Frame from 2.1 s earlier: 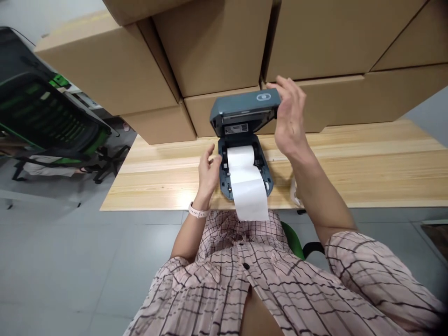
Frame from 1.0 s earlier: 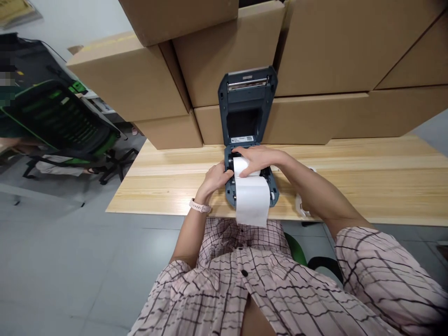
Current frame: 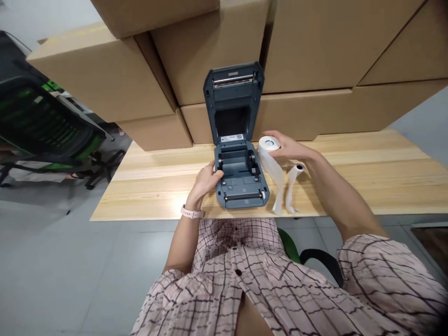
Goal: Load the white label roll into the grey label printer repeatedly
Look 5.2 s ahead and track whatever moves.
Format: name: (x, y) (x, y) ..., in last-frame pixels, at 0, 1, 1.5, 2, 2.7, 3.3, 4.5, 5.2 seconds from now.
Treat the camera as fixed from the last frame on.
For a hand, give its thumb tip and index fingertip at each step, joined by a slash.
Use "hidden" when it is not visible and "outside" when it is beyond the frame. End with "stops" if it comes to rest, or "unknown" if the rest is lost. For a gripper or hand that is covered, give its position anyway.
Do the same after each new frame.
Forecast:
grey label printer: (237, 142) (236, 143) (236, 141) (236, 141) (235, 141) (234, 141) (240, 171) (239, 171)
small white label roll: (296, 172) (235, 172) stops
left hand: (220, 173)/(225, 166) (221, 173)/(225, 165) (221, 173)/(225, 164) (225, 169)/(225, 162) (229, 174)/(214, 157) (243, 216)/(249, 209) (221, 209)/(227, 221) (243, 217)/(242, 227)
right hand: (265, 155)/(263, 132) (232, 174)/(224, 168) (241, 192)/(226, 184) (244, 203)/(231, 193) (245, 205)/(233, 195) (279, 48)/(253, 55) (258, 182)/(264, 157) (241, 190)/(236, 181)

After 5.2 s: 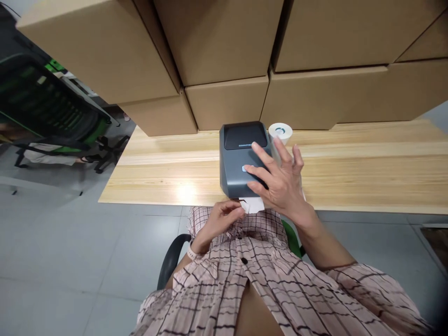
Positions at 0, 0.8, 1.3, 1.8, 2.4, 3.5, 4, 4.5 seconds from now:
grey label printer: (245, 159) (246, 134) (243, 126) stops
large white label roll: (280, 134) (280, 134) (280, 134) (280, 134) (280, 134) (272, 130) (241, 154) (243, 150)
small white label roll: (244, 161) (244, 161) (242, 158) (258, 156) (303, 163) (300, 166) stops
left hand: (246, 205)/(244, 215) (226, 140)/(215, 120) (231, 155)/(223, 135) (223, 158)/(220, 135) (222, 158)/(221, 138) (223, 157)/(220, 137) (223, 157)/(219, 135) (224, 155)/(218, 140)

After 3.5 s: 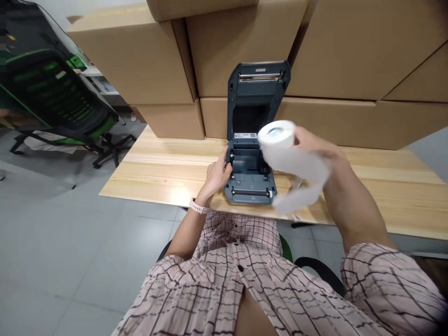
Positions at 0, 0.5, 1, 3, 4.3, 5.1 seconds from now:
grey label printer: (251, 139) (250, 139) (251, 138) (251, 167) stops
large white label roll: (278, 145) (245, 163) stops
left hand: (228, 165)/(228, 146) (228, 165)/(226, 144) (229, 163)/(225, 149) (243, 203)/(216, 174) (241, 186)/(224, 164) (257, 221)/(250, 235)
right hand: (270, 157)/(264, 144) (242, 174)/(240, 161) (245, 199)/(238, 184) (276, 183)/(263, 174) (256, 194)/(278, 166) (265, 187)/(252, 177)

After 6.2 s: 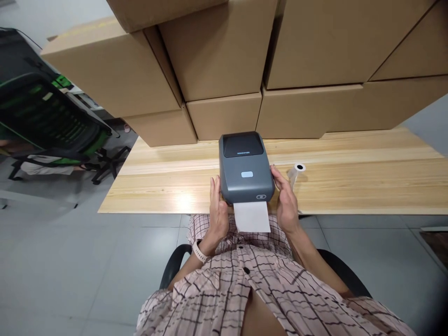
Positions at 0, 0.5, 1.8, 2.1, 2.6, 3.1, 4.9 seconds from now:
grey label printer: (246, 167) (246, 151) (243, 136) (242, 141) (242, 140) stops
large white label roll: hidden (241, 162) (257, 156) (284, 149) (274, 156) stops
small white label roll: (298, 171) (298, 171) (298, 171) (298, 171) (298, 171) (304, 170) (241, 170)
left hand: (222, 201)/(218, 178) (220, 158)/(211, 142) (224, 169)/(225, 158) (224, 170)/(225, 159) (224, 170)/(225, 158) (224, 170)/(226, 158) (231, 164)/(224, 156)
right hand: (280, 190)/(271, 170) (273, 134)/(282, 95) (259, 170)/(235, 142) (282, 156)/(269, 129) (289, 151)/(284, 135) (308, 176)/(295, 167) (247, 198)/(237, 193)

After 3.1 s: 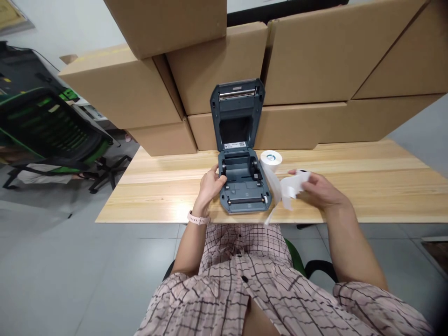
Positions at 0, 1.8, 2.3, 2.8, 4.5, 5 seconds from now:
grey label printer: (239, 149) (239, 149) (239, 149) hidden (243, 177) (246, 174)
small white label roll: (300, 179) (240, 179) stops
left hand: (223, 179)/(224, 167) (230, 173)/(223, 165) (230, 189)/(211, 172) (212, 203)/(203, 187) (255, 217)/(253, 225) (254, 216)/(253, 226)
right hand: (303, 184)/(291, 176) (246, 206)/(236, 201) (273, 172)/(260, 159) unknown

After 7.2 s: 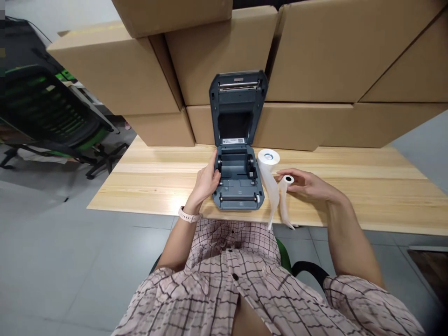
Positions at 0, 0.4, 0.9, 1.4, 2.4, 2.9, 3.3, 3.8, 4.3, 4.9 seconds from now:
grey label printer: (237, 144) (237, 144) (238, 142) (238, 143) (237, 143) (235, 145) (236, 146) (237, 175) (236, 171) (241, 177)
large white label roll: (267, 162) (268, 163) (246, 156) (232, 169) (236, 167) (236, 167) (236, 167) hidden hidden hidden
left hand: (217, 172)/(216, 150) (217, 172)/(216, 150) (217, 171)/(216, 150) (216, 171)/(217, 151) (217, 169)/(219, 155) (234, 194)/(212, 171) (232, 197)/(211, 173) (212, 173)/(199, 145) (252, 178)/(260, 151) (242, 173)/(235, 149)
right hand: (288, 189)/(278, 175) (270, 174)/(260, 154) (250, 171)/(239, 152) (229, 180)/(223, 165) (223, 221)/(223, 196) (247, 198)/(237, 184) (276, 56)/(256, 62) (259, 198)/(241, 192) (226, 180)/(214, 167) (232, 178)/(227, 158)

